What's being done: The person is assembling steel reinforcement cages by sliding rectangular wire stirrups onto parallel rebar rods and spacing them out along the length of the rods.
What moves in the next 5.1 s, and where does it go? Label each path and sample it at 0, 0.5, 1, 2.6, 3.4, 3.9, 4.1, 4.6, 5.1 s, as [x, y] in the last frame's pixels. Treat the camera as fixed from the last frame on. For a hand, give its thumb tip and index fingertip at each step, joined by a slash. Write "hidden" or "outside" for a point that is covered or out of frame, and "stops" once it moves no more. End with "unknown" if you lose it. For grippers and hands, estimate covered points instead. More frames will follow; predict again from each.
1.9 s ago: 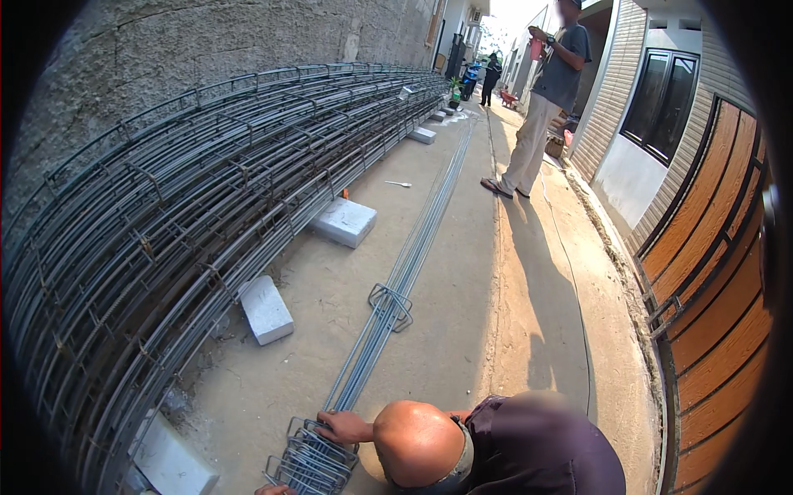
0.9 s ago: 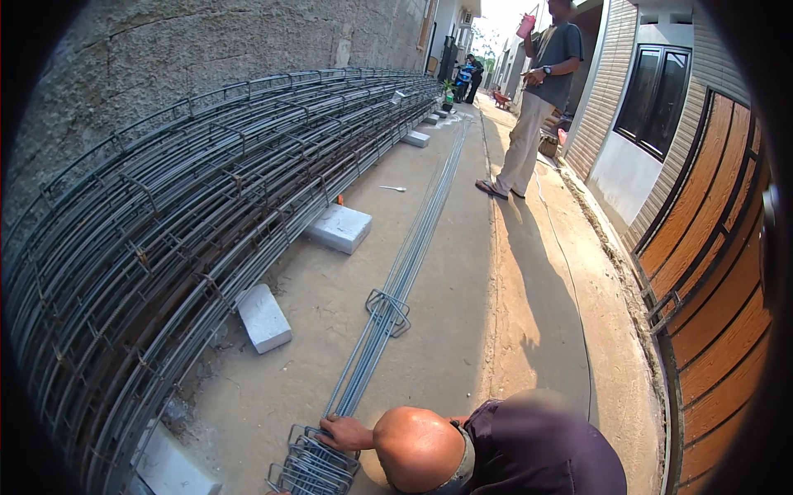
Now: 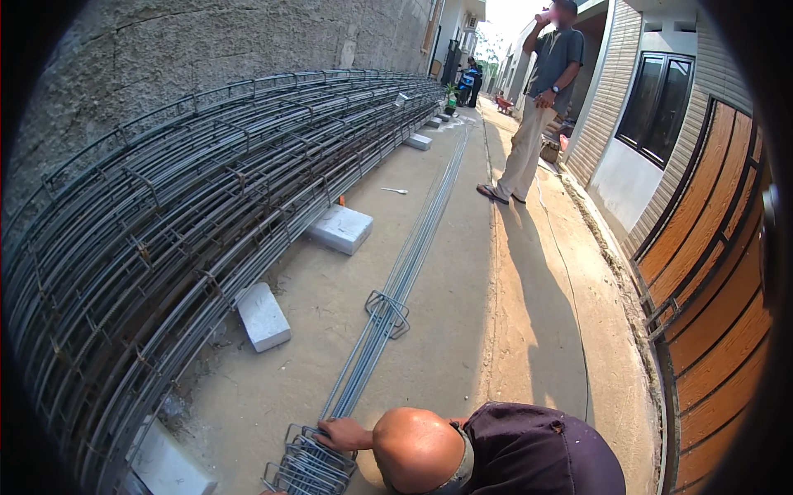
single rectangular wire stirrup: hidden hidden [277, 490] outside outside outside outside stops
bunch of rectangular wire stirrups: hidden hidden hidden [306, 455] [306, 455] [308, 456] [309, 460] [347, 401] [368, 337]
bunch of rectangular wire stirrups: hidden hidden hidden [320, 451] [380, 316] [371, 327] stops
left hand: [280, 492]/[286, 492] [278, 494]/[284, 494] [268, 494]/outside outside outside outside outside stops
right hand: [316, 436]/[326, 430] [316, 441]/[323, 434] [314, 441]/[324, 437] [330, 450]/[333, 427] [390, 307]/[397, 289] [323, 473]/[320, 444] [319, 480]/[310, 447] [364, 394]/[359, 385] [340, 442]/[317, 425]

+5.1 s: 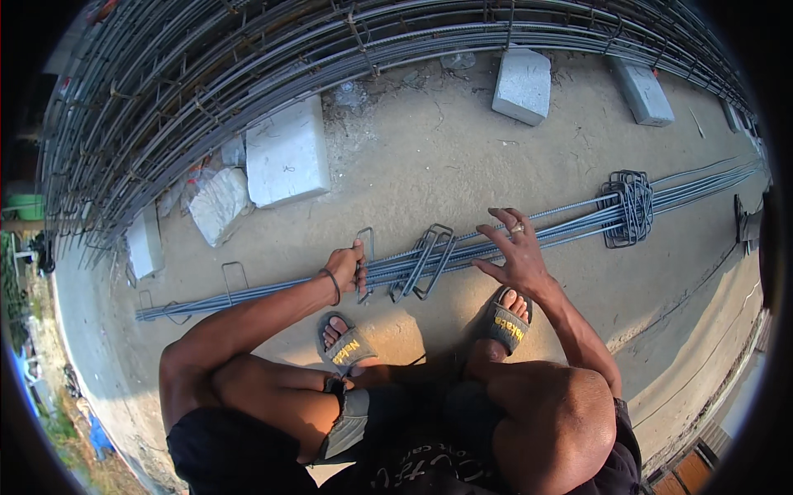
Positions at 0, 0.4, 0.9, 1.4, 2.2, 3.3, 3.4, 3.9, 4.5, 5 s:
bundle of long rebar rods: [496, 245] [496, 245] [496, 245] [496, 245] [496, 245] [439, 237] [436, 238] [428, 240] [418, 246] [452, 240]
single long rebar rod: [481, 231] [481, 231] hidden hidden hidden hidden hidden hidden hidden [349, 239]
single rectangular wire stirrup: [365, 264] [364, 263] [330, 259] [320, 261] [318, 260] [311, 271] stops
bunch of rectangular wire stirrups: [423, 262] [420, 265] [400, 276] [404, 279] [420, 267] [434, 261] [434, 259] [435, 264] [431, 249] [431, 249]
left hand: [361, 238]/[363, 263] [356, 239]/[361, 261] [320, 248]/[334, 254] [324, 256]/[325, 250] [333, 259]/[322, 244] [292, 273]/[283, 269] [292, 284]/[284, 280] [305, 301]/[295, 295] [286, 287]/[283, 280] [276, 255]/[274, 253]
right hand: [488, 262]/[491, 227] [420, 304]/[413, 262] [444, 263]/[430, 234] [433, 271]/[420, 254] [436, 299]/[425, 287] [462, 275]/[446, 250] [465, 274]/[445, 248] [469, 264]/[455, 257] [420, 259]/[421, 241] [418, 231]/[407, 223]

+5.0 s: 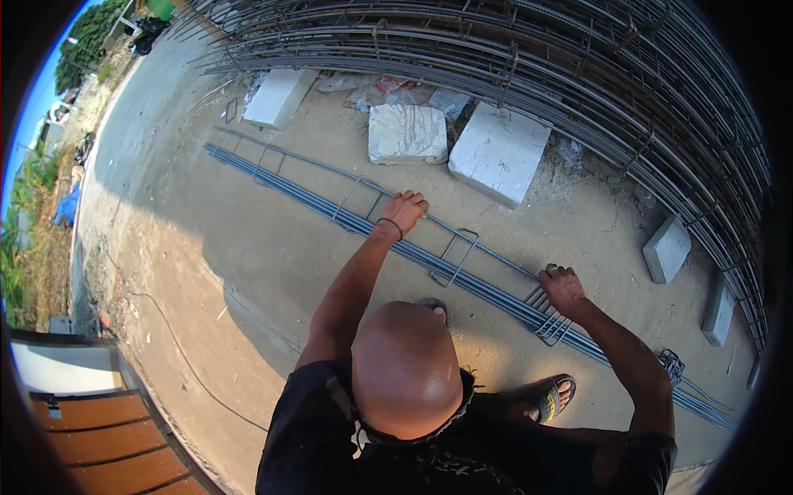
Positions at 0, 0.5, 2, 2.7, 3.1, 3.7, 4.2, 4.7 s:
single long rebar rod: [502, 257] [501, 267] [534, 288] [583, 314] [605, 309] [613, 282] stops
left hand: [422, 215]/[422, 212] [408, 249]/[403, 244] [429, 240]/[438, 230] [433, 236]/[436, 230] [429, 219]/[432, 215] [443, 187]/[447, 182] [453, 192]/[457, 186] [456, 196]/[461, 189]
right hand: [547, 292]/[544, 280] [547, 297]/[543, 285] [607, 338]/[606, 327] [599, 333]/[608, 331] [619, 329]/[628, 329] [629, 306]/[640, 306] [635, 309]/[645, 302] [559, 396]/[546, 395]

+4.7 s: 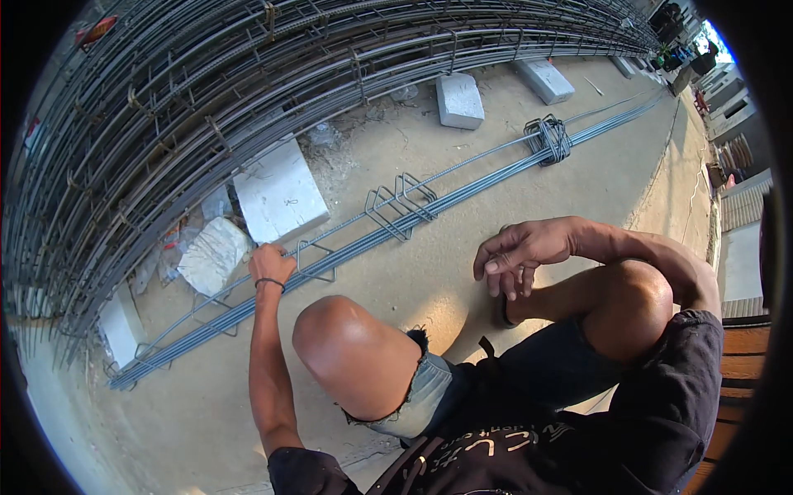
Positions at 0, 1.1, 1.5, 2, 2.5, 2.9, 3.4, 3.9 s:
bundle of long rebar rods: [452, 198] [462, 186] [469, 171] [482, 166] [480, 174] [481, 173] [463, 180] [453, 185]
single long rebar rod: [440, 174] [444, 199] [441, 187] [454, 190] [460, 183] [461, 180] [441, 182] [434, 188]
left hand: [286, 259]/[284, 251] [294, 297]/[285, 286] [330, 252]/[320, 223] [357, 241]/[342, 243] [364, 238]/[352, 240] [361, 238]/[352, 238] [353, 227]/[345, 225] [353, 231]/[346, 230]
right hand: [498, 282]/[493, 290] [482, 178]/[483, 171] [479, 165]/[482, 158] [489, 169]/[492, 161] [520, 126]/[525, 120] [535, 125]/[539, 121] [483, 193]/[477, 179] [471, 198]/[466, 185]

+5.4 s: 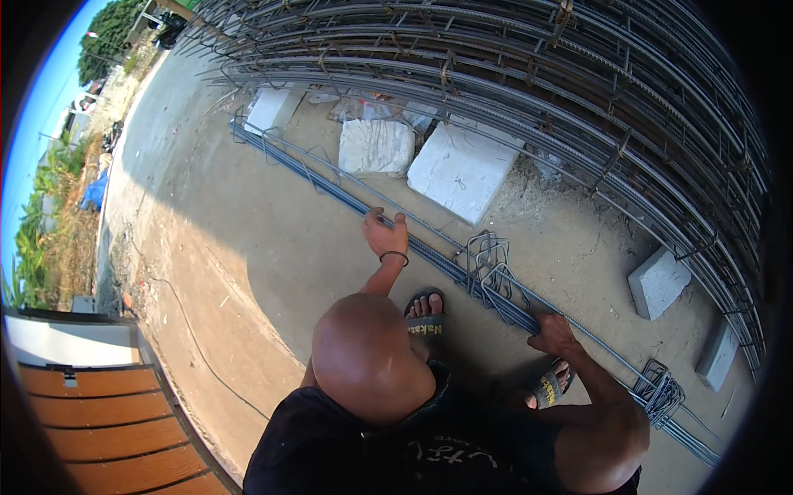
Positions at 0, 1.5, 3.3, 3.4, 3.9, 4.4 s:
bundle of long rebar rods: [508, 307] [430, 314] [467, 352] stops
bunch of rectangular wire stirrups: [487, 267] [487, 267] [487, 267] [487, 267] [455, 311] [464, 316]
left hand: [405, 213]/[393, 211] [371, 259]/[374, 263] [388, 282]/[380, 272] [401, 285]/[396, 278] [428, 289]/[427, 286] [451, 310]/[453, 302]
right hand: [535, 340]/[537, 321] [521, 373]/[525, 358] [523, 352]/[530, 343] [525, 347]/[531, 339] [487, 357]/[496, 344] [451, 339]/[467, 324]

